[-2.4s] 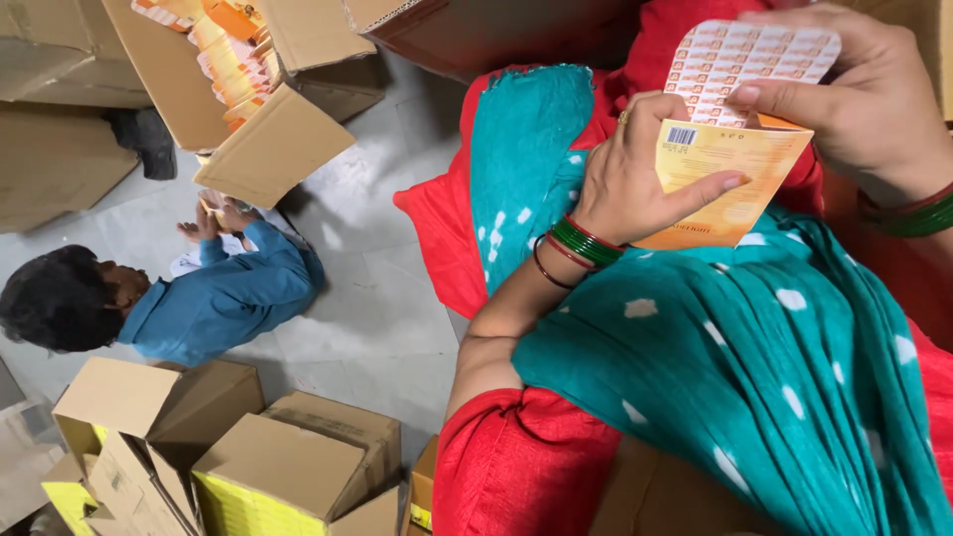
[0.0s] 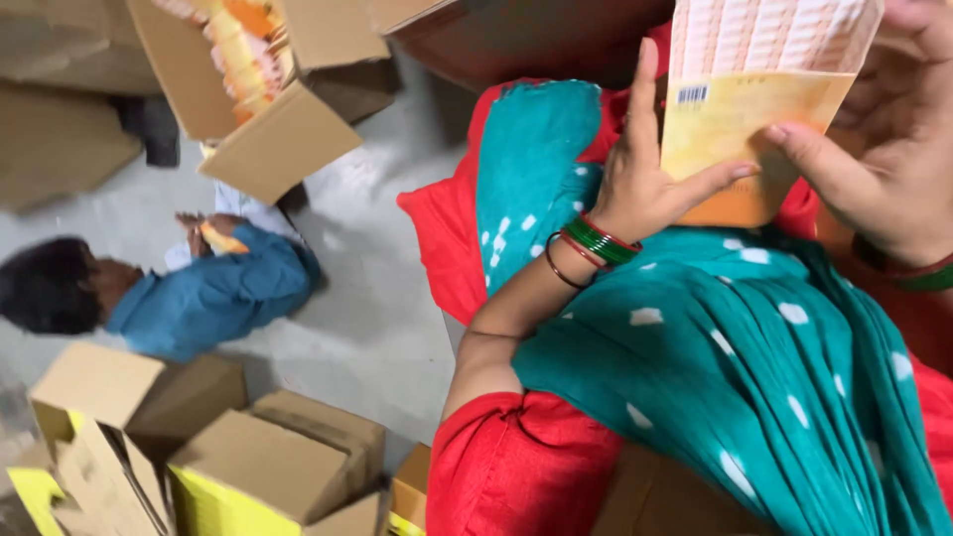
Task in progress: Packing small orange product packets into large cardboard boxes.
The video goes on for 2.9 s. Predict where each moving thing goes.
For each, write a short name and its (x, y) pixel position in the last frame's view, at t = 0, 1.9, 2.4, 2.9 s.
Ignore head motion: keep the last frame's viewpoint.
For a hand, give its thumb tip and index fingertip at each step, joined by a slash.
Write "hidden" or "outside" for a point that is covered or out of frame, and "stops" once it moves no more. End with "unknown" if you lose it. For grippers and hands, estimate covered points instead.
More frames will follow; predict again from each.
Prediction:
left hand: (750, 194)/(655, 52) (696, 205)/(576, 111) (713, 181)/(652, 90) (736, 209)/(689, 92)

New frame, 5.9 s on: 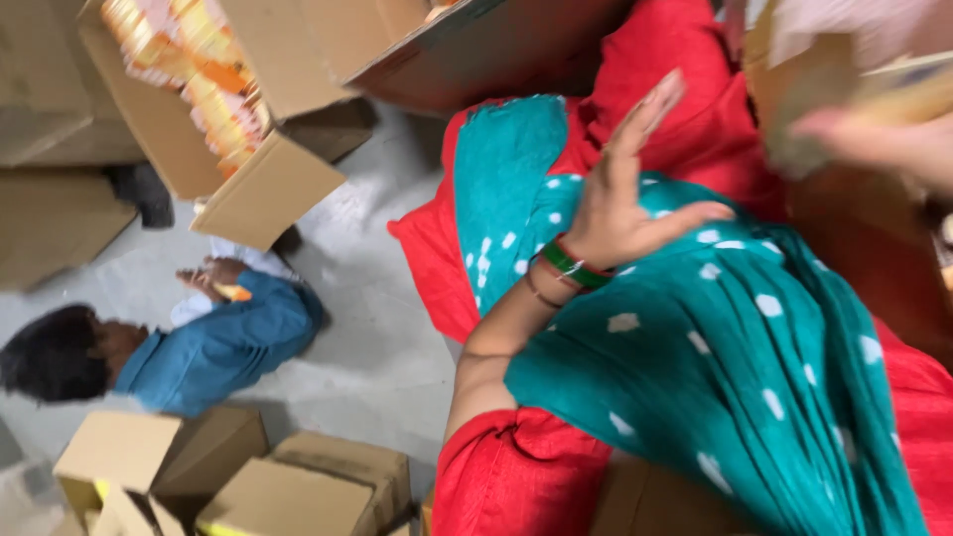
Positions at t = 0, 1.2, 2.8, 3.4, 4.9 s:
small orange product carton: hidden hidden (753, 116) (680, 174) hidden
left hand: (713, 199)/(662, 97) (686, 200)/(625, 95) (716, 211)/(653, 89) (697, 186)/(633, 128) (682, 240)/(571, 148)

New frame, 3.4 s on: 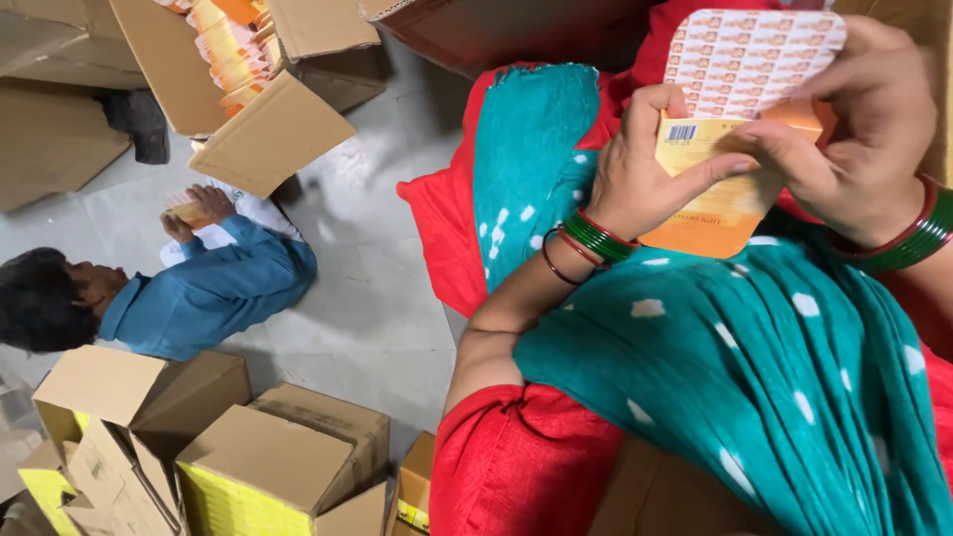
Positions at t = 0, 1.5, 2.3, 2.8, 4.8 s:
left hand: (741, 172)/(679, 104) (728, 225)/(628, 113) (720, 174)/(667, 75) (741, 194)/(650, 79) (689, 174)/(617, 79)

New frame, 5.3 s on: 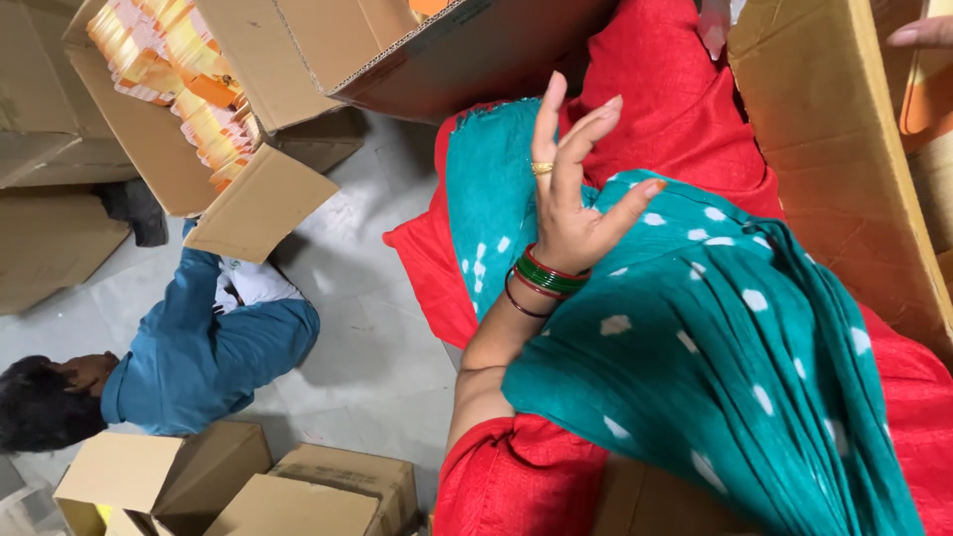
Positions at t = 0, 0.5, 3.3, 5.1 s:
left hand: (655, 181)/(601, 114) (705, 219)/(621, 112) (688, 210)/(606, 115) (627, 234)/(521, 127)

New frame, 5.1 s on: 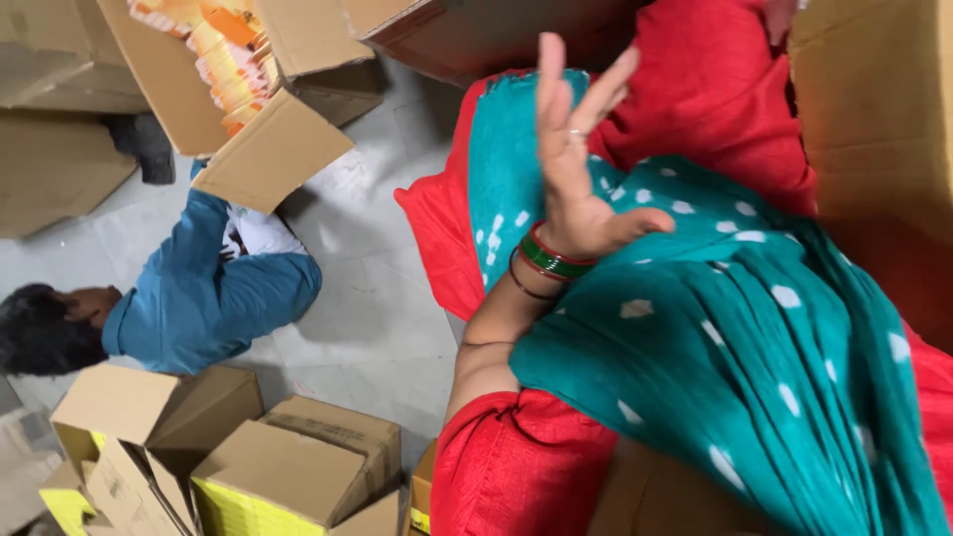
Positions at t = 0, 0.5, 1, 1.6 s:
small orange product carton: hidden hidden (775, 111) (688, 140)
left hand: (674, 220)/(574, 92) (672, 173)/(599, 82) (739, 203)/(669, 73) (692, 195)/(598, 71)

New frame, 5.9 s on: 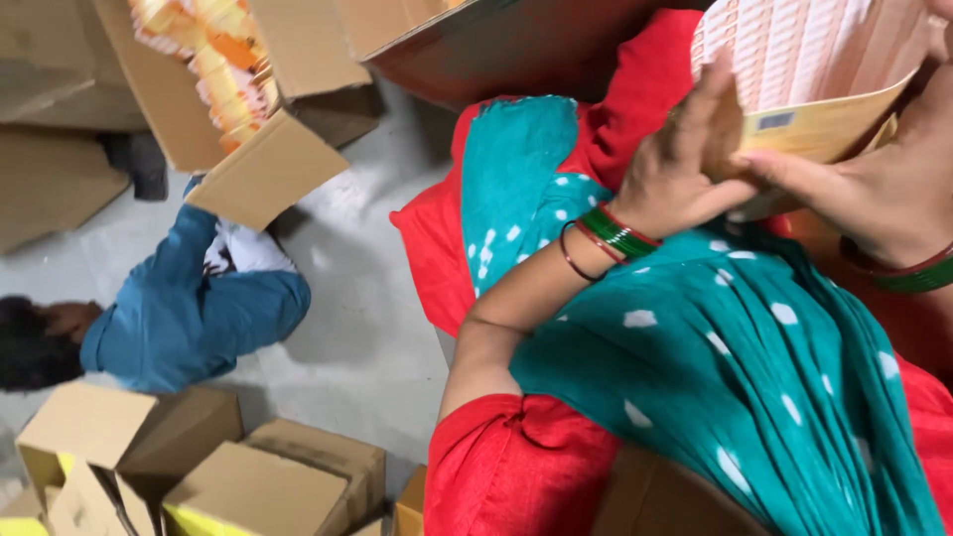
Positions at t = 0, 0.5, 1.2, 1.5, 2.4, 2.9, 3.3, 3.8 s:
small orange product carton: (807, 104) (705, 183) (713, 203) (719, 200) hidden hidden hidden hidden
left hand: (772, 199)/(721, 66) (699, 179)/(671, 149) (717, 203)/(667, 89) (727, 212)/(689, 114) (675, 209)/(594, 109) (708, 186)/(667, 105) (739, 198)/(701, 99) (687, 188)/(615, 85)
right hand: (757, 150)/(866, 14) (752, 144)/(761, 140) (761, 133)/(759, 115) (759, 128)/(761, 121) unknown

